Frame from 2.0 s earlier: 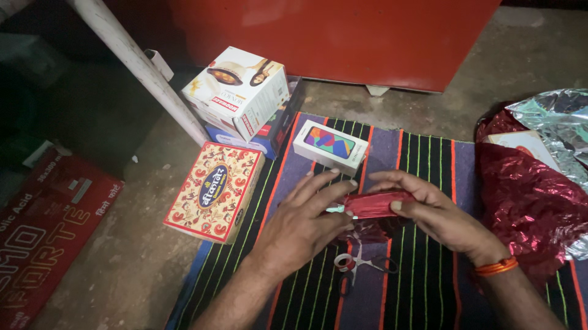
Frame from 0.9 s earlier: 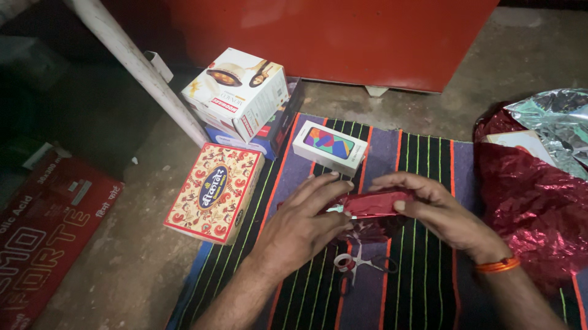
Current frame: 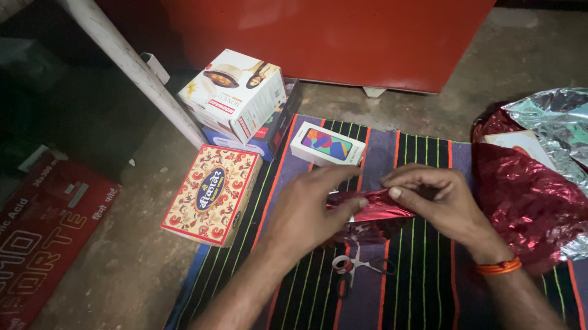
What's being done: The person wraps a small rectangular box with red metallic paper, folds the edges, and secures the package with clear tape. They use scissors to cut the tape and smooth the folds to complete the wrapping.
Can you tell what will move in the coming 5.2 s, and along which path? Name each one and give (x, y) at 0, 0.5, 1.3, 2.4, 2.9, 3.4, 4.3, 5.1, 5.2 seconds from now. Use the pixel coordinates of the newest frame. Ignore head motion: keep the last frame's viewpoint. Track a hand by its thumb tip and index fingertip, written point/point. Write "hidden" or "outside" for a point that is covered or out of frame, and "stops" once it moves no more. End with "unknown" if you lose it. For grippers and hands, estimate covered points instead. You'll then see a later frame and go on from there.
left hand: (364, 204)/(357, 172) (355, 193)/(355, 180) (352, 194)/(352, 184) (356, 197)/(355, 185) (354, 195)/(355, 184) (356, 200)/(355, 189) (352, 221)/(362, 196) (362, 232)/(363, 220) (360, 235)/(363, 222)
right hand: (395, 194)/(387, 186) (392, 188)/(382, 177) (392, 193)/(384, 177) (387, 186)/(378, 180) (386, 193)/(379, 183) (389, 197)/(382, 186) (399, 213)/(385, 207) (404, 216)/(386, 212) (406, 216)/(387, 213)

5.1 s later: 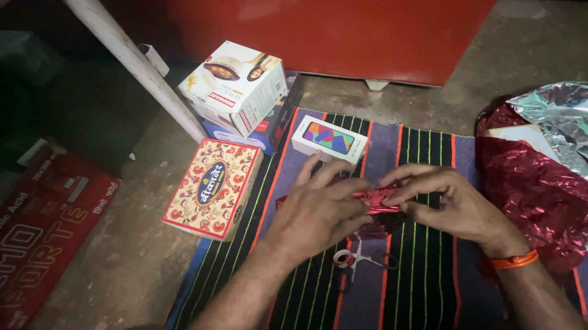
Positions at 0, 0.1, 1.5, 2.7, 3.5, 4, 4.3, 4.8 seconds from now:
left hand: (364, 226)/(365, 213) (363, 228)/(365, 216) (356, 231)/(347, 214) (363, 227)/(370, 211) (353, 230)/(366, 213) (353, 230)/(366, 216) (351, 230)/(368, 213) (347, 228)/(366, 212)
right hand: (407, 210)/(388, 206) (408, 210)/(390, 206) (382, 200)/(367, 189) (382, 197)/(367, 183) (387, 199)/(368, 186) (391, 201)/(370, 186) (407, 195)/(380, 177) (375, 143)/(370, 141)

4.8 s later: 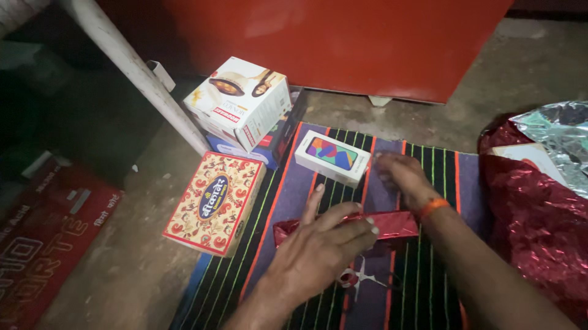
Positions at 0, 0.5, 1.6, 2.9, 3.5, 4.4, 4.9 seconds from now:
box wrapped in red metallic paper: (379, 229) (378, 228) (379, 229) (366, 204) stops
piece of clear tape: hidden (366, 163) (390, 157) (384, 197) (382, 199) stops
left hand: (354, 251)/(373, 235) (357, 254)/(375, 238) (359, 252)/(375, 237) (355, 228)/(363, 211) (353, 231)/(364, 211) (355, 234)/(366, 213) (358, 234)/(377, 203)
right hand: (381, 160)/(376, 158) (371, 160)/(372, 163) (406, 160)/(400, 164) (397, 207)/(393, 208) (389, 206)/(387, 213) (387, 207)/(388, 216) (390, 212)/(384, 216)

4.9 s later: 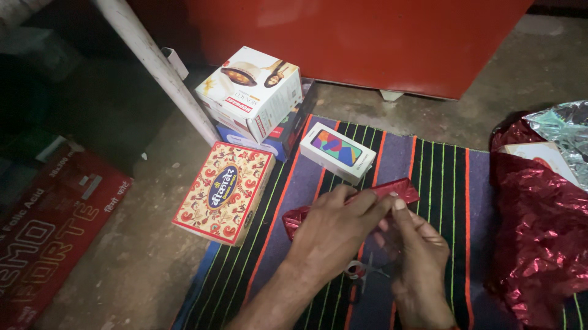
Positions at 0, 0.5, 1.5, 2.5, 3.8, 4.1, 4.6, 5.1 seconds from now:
box wrapped in red metallic paper: (380, 193) (381, 195) (381, 192) (357, 201) (360, 206) (359, 206) (351, 209) (358, 208)
left hand: (368, 224)/(389, 194) (368, 224)/(391, 199) (378, 228)/(390, 186) (336, 208)/(338, 186) (326, 196)/(331, 183) (328, 199)/(330, 186) (329, 198)/(332, 185) (330, 190)/(331, 186)
right hand: (400, 204)/(393, 208) (401, 213)/(400, 213) (392, 209)/(397, 149) (375, 204)/(374, 161) (364, 193)/(355, 168) (364, 193)/(353, 170) (343, 186)/(337, 175) (365, 193)/(363, 153)

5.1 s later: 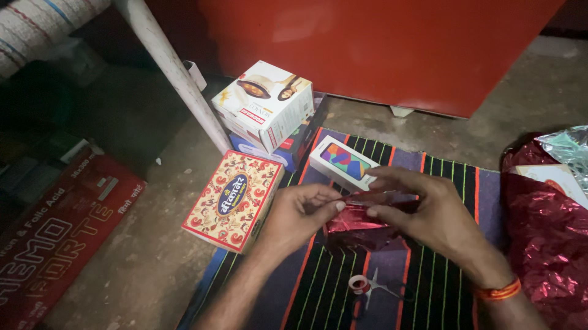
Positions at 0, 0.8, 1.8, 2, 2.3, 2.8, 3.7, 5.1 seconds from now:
left hand: (339, 207)/(340, 202) (341, 208)/(346, 193) (353, 213)/(351, 196) (358, 210)/(363, 194) (357, 209)/(362, 196) (358, 217)/(361, 196) (351, 224)/(357, 203) (343, 233)/(343, 218)
right hand: (373, 211)/(372, 172) (385, 204)/(376, 196) (381, 220)/(367, 209) (379, 216)/(365, 205) (382, 218)/(366, 205) (382, 212)/(372, 198) (382, 219)/(376, 209) (392, 229)/(380, 212)

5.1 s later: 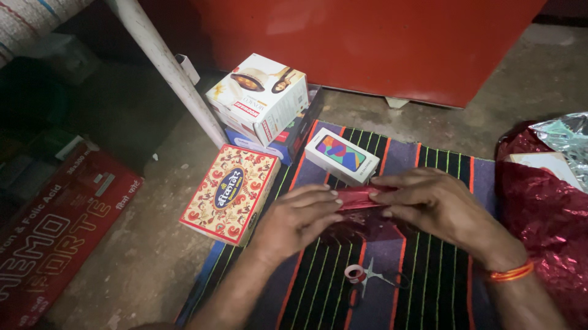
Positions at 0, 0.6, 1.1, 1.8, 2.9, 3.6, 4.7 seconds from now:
small roll of clear tape: (354, 273) (354, 273) (354, 273) (354, 273) (354, 273) hidden (353, 260)
left hand: (338, 221)/(338, 207) (338, 218)/(335, 197) (347, 222)/(349, 188) (346, 224)/(351, 194) stops
right hand: (387, 217)/(375, 200) (384, 214)/(369, 196) (375, 218)/(354, 200) (372, 216)/(364, 193) (376, 265)/(359, 251) (347, 276)/(350, 274) (355, 260)/(344, 254)

